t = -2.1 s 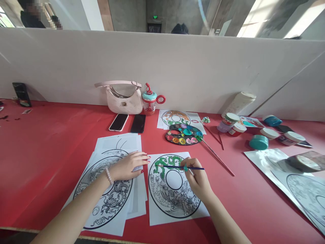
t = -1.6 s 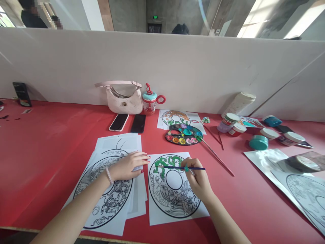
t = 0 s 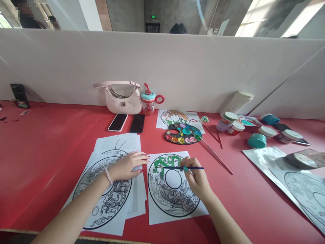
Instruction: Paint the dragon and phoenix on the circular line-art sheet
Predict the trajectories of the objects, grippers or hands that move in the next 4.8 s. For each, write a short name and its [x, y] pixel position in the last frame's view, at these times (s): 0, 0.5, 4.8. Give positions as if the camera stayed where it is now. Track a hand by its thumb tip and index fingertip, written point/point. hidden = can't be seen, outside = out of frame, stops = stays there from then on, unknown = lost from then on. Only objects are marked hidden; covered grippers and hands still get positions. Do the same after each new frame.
blue-handled paintbrush: [183, 167] [193, 162] hidden
right hand: [186, 168]/[186, 170] [195, 160]/[196, 162] unknown

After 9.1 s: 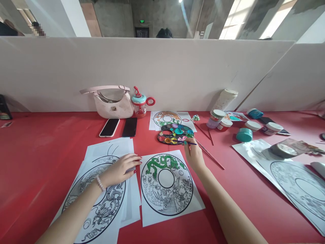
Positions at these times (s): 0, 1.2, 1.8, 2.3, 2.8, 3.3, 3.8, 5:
blue-handled paintbrush: [184, 142] [183, 143] [185, 142] [184, 143] [185, 142] [182, 143] [184, 143] [196, 140]
circular line-art sheet with green dragon: [167, 184] [167, 184] [167, 184] [167, 184] [167, 184] [167, 184] [167, 184] [175, 191]
left hand: [134, 170]/[142, 164] [134, 169]/[142, 164] [133, 169]/[142, 164] [134, 170]/[142, 164] [134, 170]/[142, 164] [134, 170]/[142, 164] [134, 169]/[142, 165] [172, 171]/[179, 161]
right hand: [186, 142]/[184, 142] [186, 143]/[184, 144] [187, 143]/[186, 143] [186, 144]/[184, 143] [187, 143]/[185, 143] [184, 145]/[181, 145] [186, 144]/[185, 144] [204, 137]/[204, 141]

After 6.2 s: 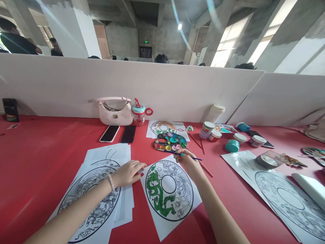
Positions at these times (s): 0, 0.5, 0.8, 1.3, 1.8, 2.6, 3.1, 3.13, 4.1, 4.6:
blue-handled paintbrush: [184, 155] [181, 167] [179, 169] stops
right hand: [181, 153]/[179, 154] [176, 163]/[181, 170] [174, 164]/[179, 171] stops

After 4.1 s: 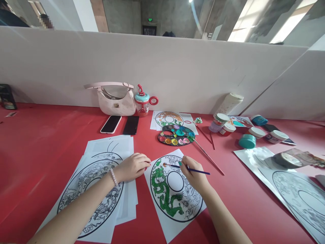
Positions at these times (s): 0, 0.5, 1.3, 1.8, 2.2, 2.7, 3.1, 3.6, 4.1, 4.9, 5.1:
blue-handled paintbrush: [187, 169] [187, 169] [189, 170] [192, 169] [193, 159] [193, 163] [190, 166] stops
left hand: [146, 166]/[151, 167] [146, 166]/[151, 167] [146, 167]/[151, 167] [145, 167]/[151, 167] [146, 168]/[150, 169] [154, 160]/[163, 156] [153, 159]/[161, 156] [152, 161]/[161, 156] stops
right hand: [181, 162]/[187, 170] [182, 163]/[188, 171] [182, 163]/[189, 171] [183, 162]/[187, 170] [192, 151]/[189, 159] [190, 154]/[190, 165] [183, 158]/[185, 167] stops

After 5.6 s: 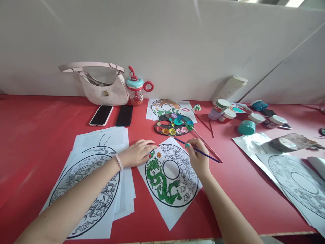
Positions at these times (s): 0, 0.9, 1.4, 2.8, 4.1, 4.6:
blue-handled paintbrush: [194, 148] [185, 145] [188, 144] [190, 145] [197, 169] [188, 165]
circular line-art sheet with green dragon: [171, 174] [170, 174] [167, 177] [165, 176] [167, 181] [166, 180]
right hand: [186, 143]/[187, 147] [181, 143]/[177, 141] [184, 142]/[180, 140] [188, 144]/[183, 138] [186, 161]/[191, 163] [183, 162]/[189, 167]

